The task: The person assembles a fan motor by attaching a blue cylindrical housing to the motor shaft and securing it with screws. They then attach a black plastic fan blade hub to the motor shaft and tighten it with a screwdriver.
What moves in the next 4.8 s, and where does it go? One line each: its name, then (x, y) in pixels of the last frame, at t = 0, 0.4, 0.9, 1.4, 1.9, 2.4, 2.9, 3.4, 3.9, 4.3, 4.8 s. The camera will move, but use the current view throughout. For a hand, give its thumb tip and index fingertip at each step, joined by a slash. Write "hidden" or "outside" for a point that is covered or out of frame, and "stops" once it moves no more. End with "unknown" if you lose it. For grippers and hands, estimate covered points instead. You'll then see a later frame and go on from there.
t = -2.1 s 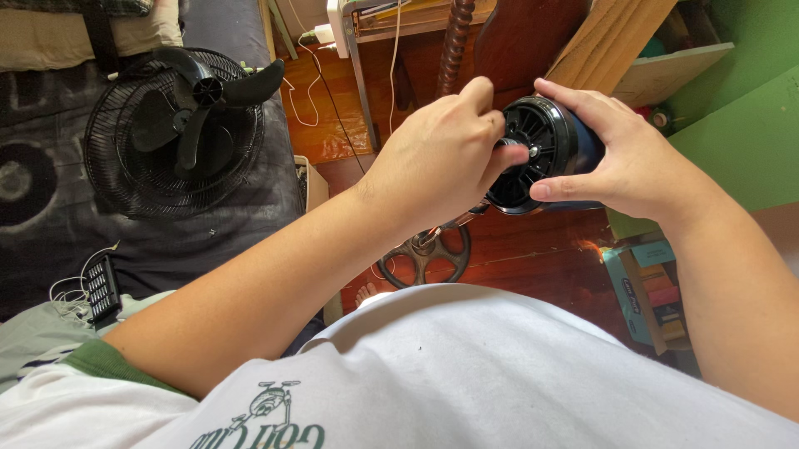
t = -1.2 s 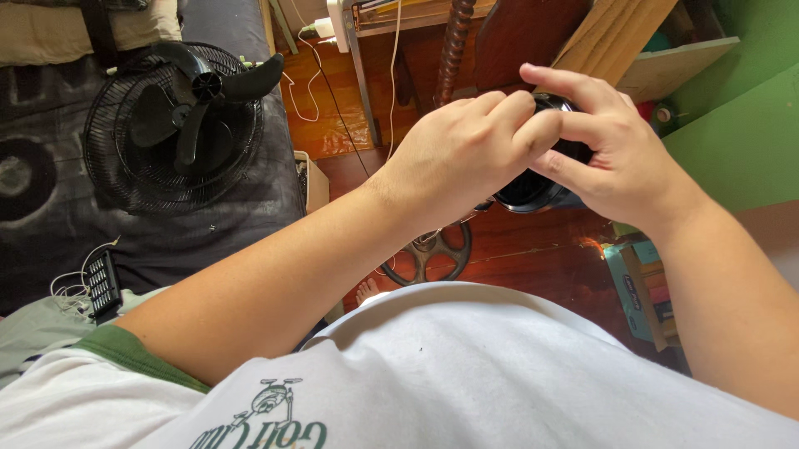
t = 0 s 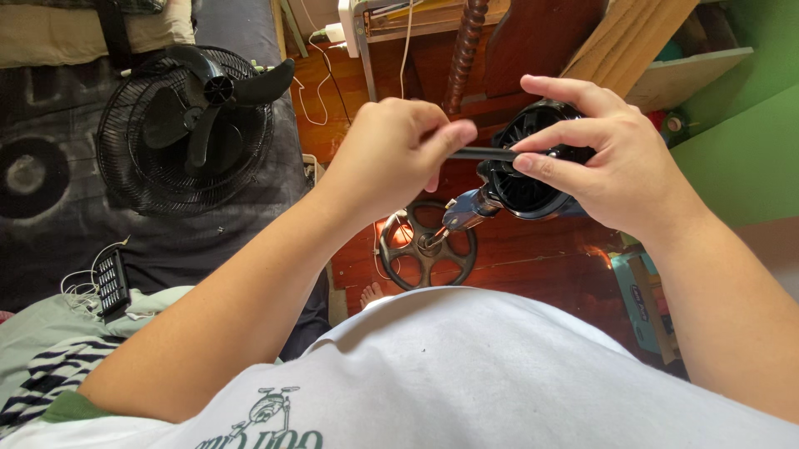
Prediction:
slim black precision screwdriver: (484, 153) (498, 149) (509, 155) (492, 147) (499, 143) (494, 147) (479, 150) (483, 152) (493, 143) (473, 145) (339, 146)
left hand: (469, 128)/(450, 155) (473, 150)/(471, 145) (487, 153)/(472, 148) (484, 132)/(459, 146) (474, 150)/(462, 135) (482, 133)/(465, 150) (478, 142)/(455, 158) (477, 143)/(446, 174) (478, 159)/(458, 143) (460, 151)/(436, 145) (328, 162)/(344, 162)
right hand: (518, 169)/(517, 152) (523, 166)/(515, 154) (517, 179)/(517, 146) (522, 160)/(522, 158) (522, 157)/(510, 148) (517, 158)/(515, 156) (508, 165)/(510, 154) (597, 60)/(528, 78) (680, 40)/(577, 56) (694, 49)/(611, 57) (363, 119)/(372, 71)

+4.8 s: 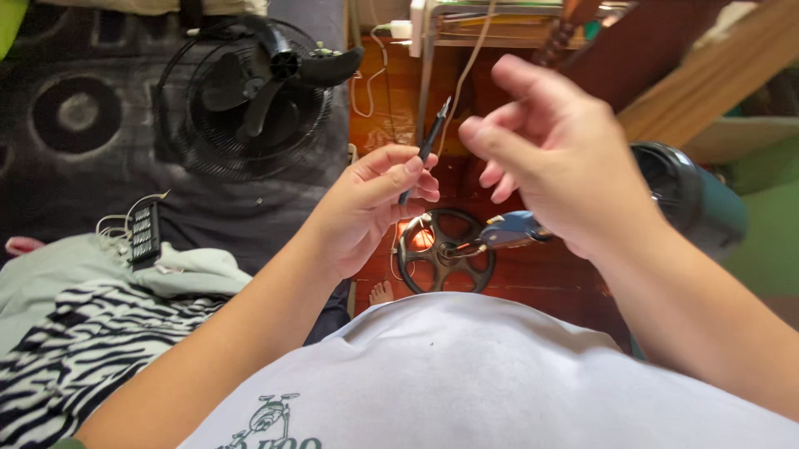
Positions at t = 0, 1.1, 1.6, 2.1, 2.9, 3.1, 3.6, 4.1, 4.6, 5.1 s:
slim black precision screwdriver: (427, 147) (335, 174) (343, 175) (364, 171) (498, 225) (508, 233) (524, 244) hidden hidden hidden
small silver screw: hidden hidden hidden hidden (471, 187) (499, 194) (567, 212) hidden hidden hidden
left hand: (414, 162)/(427, 163) (305, 206)/(296, 202) (302, 203)/(300, 203) (319, 183)/(324, 184) (466, 179)/(473, 184) (485, 191)/(489, 196) (575, 200)/(563, 203) (582, 209)/(576, 196) (584, 211)/(585, 200) (581, 211)/(584, 200)
right hand: (473, 127)/(485, 75) (331, 181)/(336, 182) (338, 178)/(341, 181) (358, 174)/(356, 178) (500, 240)/(488, 232) (515, 250)/(504, 246) (527, 236)/(505, 234) (536, 222)/(515, 206) (540, 222)/(515, 205) (545, 218)/(516, 208)

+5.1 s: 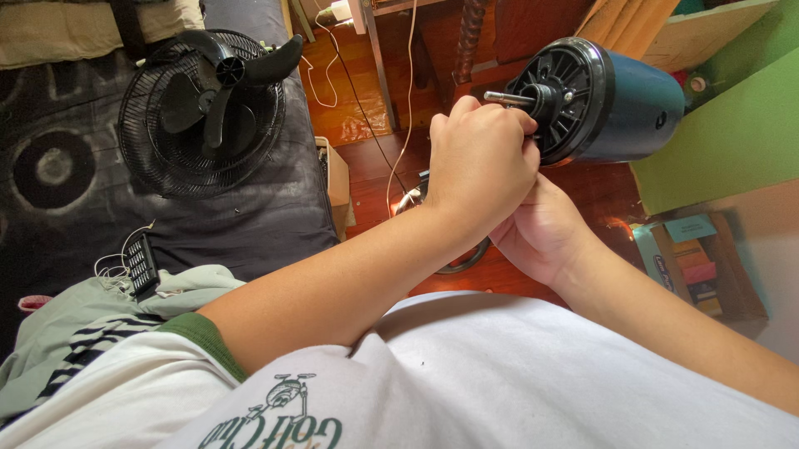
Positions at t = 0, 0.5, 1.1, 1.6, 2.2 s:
slim black precision screwdriver: hidden (433, 166) (493, 148) (477, 153) (468, 162)
left hand: (527, 142)/(530, 132) (529, 138)/(530, 135) (487, 140)/(481, 120) (454, 160)/(460, 149) (440, 173)/(451, 165)
right hand: (492, 156)/(465, 155) (492, 156)/(467, 153) (511, 147)/(491, 138) (511, 148)/(484, 136) (543, 137)/(586, 46)

